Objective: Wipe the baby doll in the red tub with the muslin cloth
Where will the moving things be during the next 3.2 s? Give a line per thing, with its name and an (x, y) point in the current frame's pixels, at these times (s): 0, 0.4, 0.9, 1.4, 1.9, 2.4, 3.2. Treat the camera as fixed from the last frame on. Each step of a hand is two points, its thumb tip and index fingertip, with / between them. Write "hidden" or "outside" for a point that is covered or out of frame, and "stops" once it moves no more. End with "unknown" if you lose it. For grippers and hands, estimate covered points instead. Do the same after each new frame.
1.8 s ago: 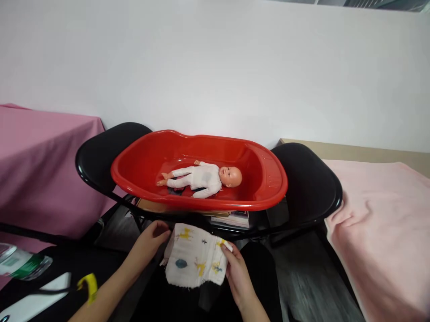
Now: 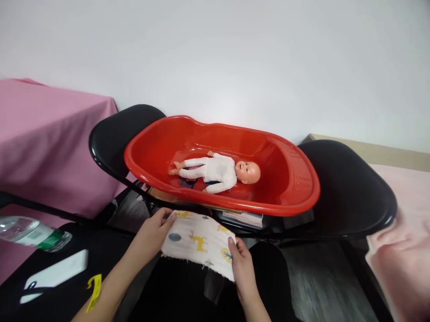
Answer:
left hand: (176, 213)/(175, 216) (174, 214)/(172, 217) (192, 226)/(197, 211) (191, 220)/(193, 206) (186, 229)/(188, 212) (203, 234)/(207, 217) (208, 229)/(211, 216)
right hand: (229, 237)/(225, 243) (229, 236)/(224, 243) (214, 239)/(217, 221) (216, 230)/(214, 215) (216, 241)/(214, 231) (227, 231)/(222, 228) (224, 236)/(221, 230)

